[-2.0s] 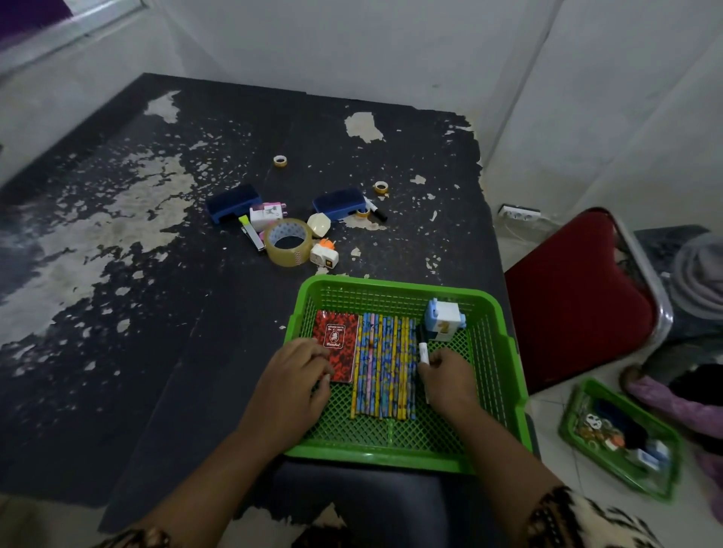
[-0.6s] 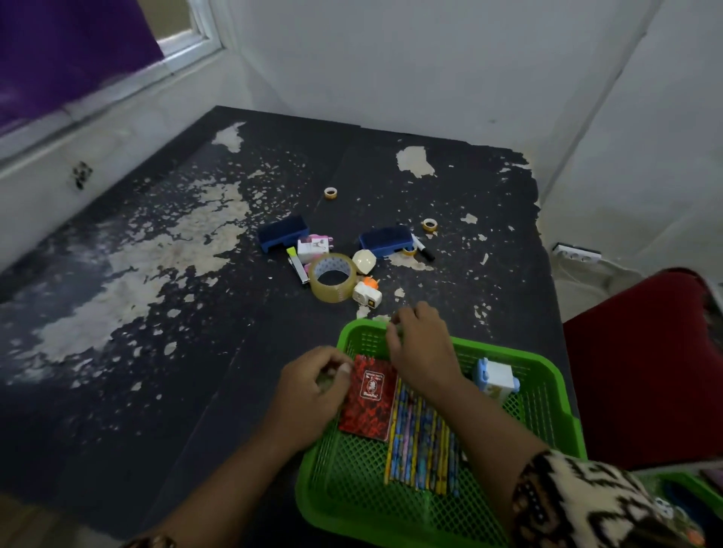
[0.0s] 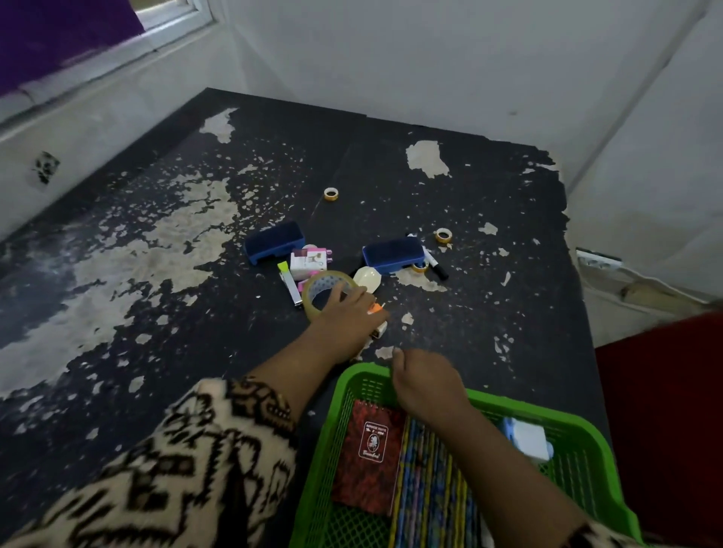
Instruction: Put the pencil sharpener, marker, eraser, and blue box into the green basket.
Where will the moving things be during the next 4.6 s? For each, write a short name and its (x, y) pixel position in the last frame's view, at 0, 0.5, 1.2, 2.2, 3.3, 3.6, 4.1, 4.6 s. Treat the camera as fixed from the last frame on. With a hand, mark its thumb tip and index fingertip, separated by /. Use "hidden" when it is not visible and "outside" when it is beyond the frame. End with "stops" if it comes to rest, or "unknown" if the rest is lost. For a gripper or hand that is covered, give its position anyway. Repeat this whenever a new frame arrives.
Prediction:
white and orange pencil sharpener: (377, 320) (364, 309) (315, 322) outside (531, 500) (529, 503) (534, 519) hidden
cream rounded eraser: (367, 279) (367, 279) (392, 295) (560, 543) (564, 496) (564, 496) (564, 499) (573, 504)
left hand: (360, 328)/(387, 308) (365, 314)/(367, 296) (304, 318)/(309, 306) (480, 547)/(472, 519) (566, 512)/(508, 461) (531, 524)/(516, 496) (522, 531)/(512, 530) (396, 433)/(393, 448)
right hand: (397, 350)/(399, 361) (406, 303)/(402, 304) (380, 307)/(392, 287) outside/(567, 536) (593, 539)/(587, 531) (584, 530)/(570, 502) (558, 544)/(553, 520) (468, 444)/(473, 448)

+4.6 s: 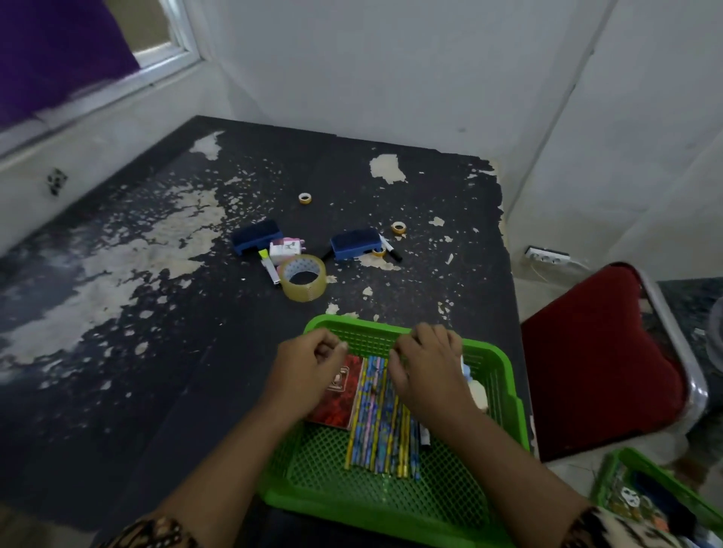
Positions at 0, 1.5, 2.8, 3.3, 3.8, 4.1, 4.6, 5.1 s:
blue box-shaped whiteboard eraser: (256, 236) (258, 230) (310, 337) (395, 435) (398, 434) (390, 430) (396, 441) (420, 506)
blue box-shaped whiteboard eraser: (356, 243) (343, 222) (433, 393) (451, 466) (445, 471) (446, 470) (441, 464) (449, 464)
left hand: (344, 344)/(342, 355) (259, 250)/(249, 226) (318, 368)/(300, 324) (375, 449)/(367, 395) (377, 447)/(367, 391) (373, 441)/(361, 387) (375, 446)/(368, 395) (388, 501)/(396, 451)
right hand: (395, 349)/(402, 356) (344, 241)/(355, 217) (430, 423)/(437, 375) (463, 470)/(452, 428) (458, 446)/(454, 425) (461, 443)/(457, 427) (452, 451)/(443, 418) (462, 446)/(454, 424)

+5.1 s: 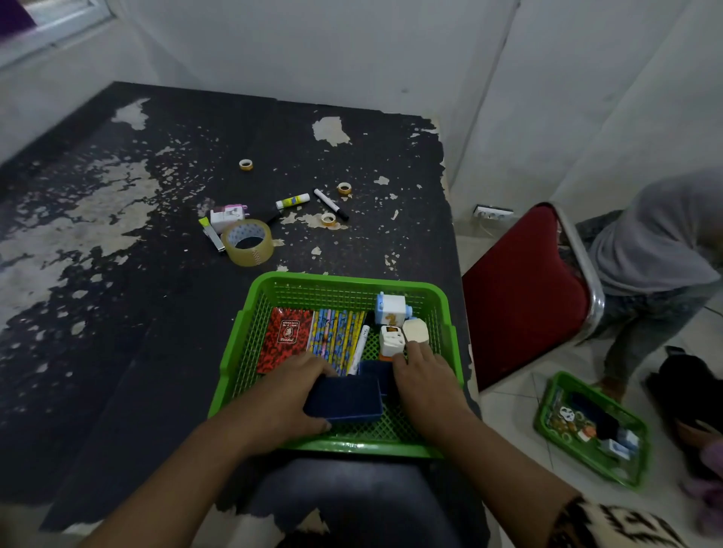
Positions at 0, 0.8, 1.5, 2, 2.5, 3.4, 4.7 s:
blue box-shaped whiteboard eraser: (341, 399) (394, 419) (376, 391) stops
blue box-shaped whiteboard eraser: (382, 377) (394, 377) (379, 366) (368, 362) (358, 352) stops
white marker with black cap: (359, 347) (359, 347) (360, 340) (359, 333) (339, 318) (280, 324) (285, 335)
bunch of colourful pencils: (334, 342) (334, 342) (334, 342) (334, 342) (334, 342) (310, 330) (323, 338)
left hand: (336, 424)/(341, 381) (361, 422)/(345, 412) (343, 360)/(352, 361) (363, 355)/(348, 364) (348, 340)/(326, 357) (293, 348)/(280, 359) (294, 353)/(281, 362)
right hand: (403, 373)/(397, 356) (413, 381)/(405, 360) (390, 396)/(378, 363) (383, 387)/(381, 372) (372, 356)/(370, 352) (332, 376)/(328, 366) (326, 377)/(323, 367)

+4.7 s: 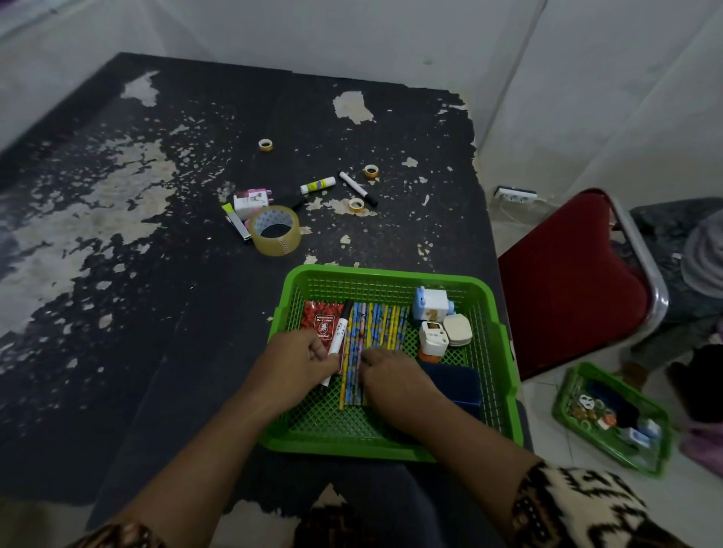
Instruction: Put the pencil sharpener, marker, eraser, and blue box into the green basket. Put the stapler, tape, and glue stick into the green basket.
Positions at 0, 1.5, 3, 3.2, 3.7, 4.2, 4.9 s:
white marker with black cap: (337, 340) (333, 357) (349, 432) stops
white marker with black cap: (357, 189) (357, 189) (357, 189) (357, 189) (357, 189) (349, 180) (325, 172)
left hand: (338, 355)/(325, 364) (329, 381)/(315, 384) (340, 359)/(338, 368) (317, 308)/(314, 321) (275, 254)/(265, 266) (278, 262)/(266, 268) (237, 213)/(232, 228)
right hand: (368, 377)/(363, 366) (346, 395)/(351, 320) (374, 355)/(379, 355) (355, 330)/(365, 335) (342, 209)/(344, 217) (353, 184)/(362, 182) (331, 187)/(333, 188)

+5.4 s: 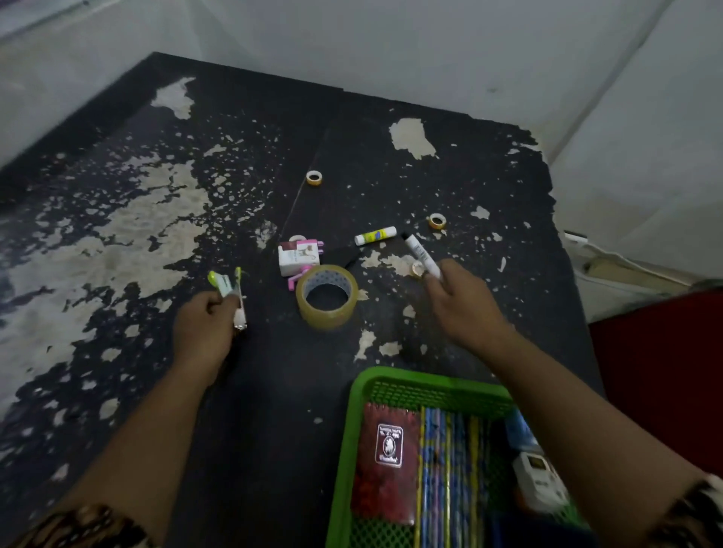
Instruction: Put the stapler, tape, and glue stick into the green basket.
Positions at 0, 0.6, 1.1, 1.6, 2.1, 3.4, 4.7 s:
white marker with black cap: (424, 258) outside outside outside outside stops
lime green and metal stapler: (229, 295) (322, 460) outside outside outside (473, 472) outside
left hand: (234, 291)/(235, 313) (337, 459)/(343, 477) outside outside outside outside (355, 512)/(346, 514)
right hand: (428, 271)/(433, 288) (474, 525)/(463, 522) outside outside outside/(439, 542) (457, 476)/(473, 453) outside/(387, 531)

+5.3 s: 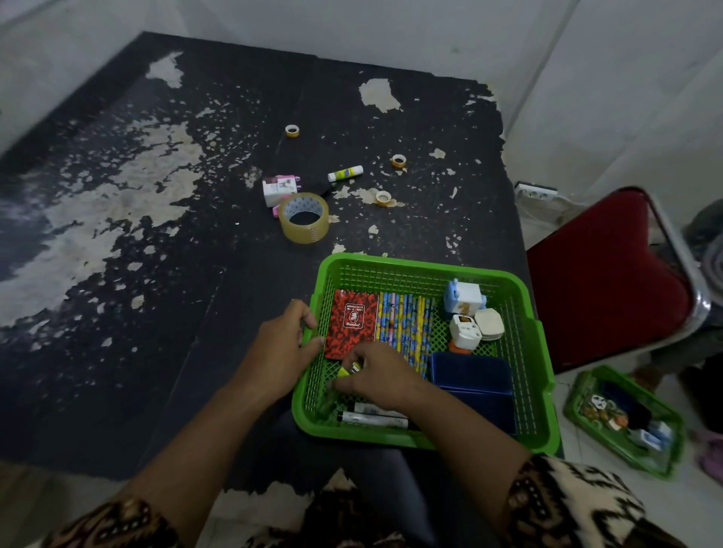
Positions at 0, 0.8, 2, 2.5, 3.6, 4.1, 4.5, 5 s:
right hand: (329, 383)/(348, 377) (342, 386)/(344, 397) (341, 379)/(346, 392) (340, 372)/(355, 386) (373, 385)/(378, 387) (342, 410)/(361, 389) (328, 404)/(348, 393) (372, 377)/(393, 379)

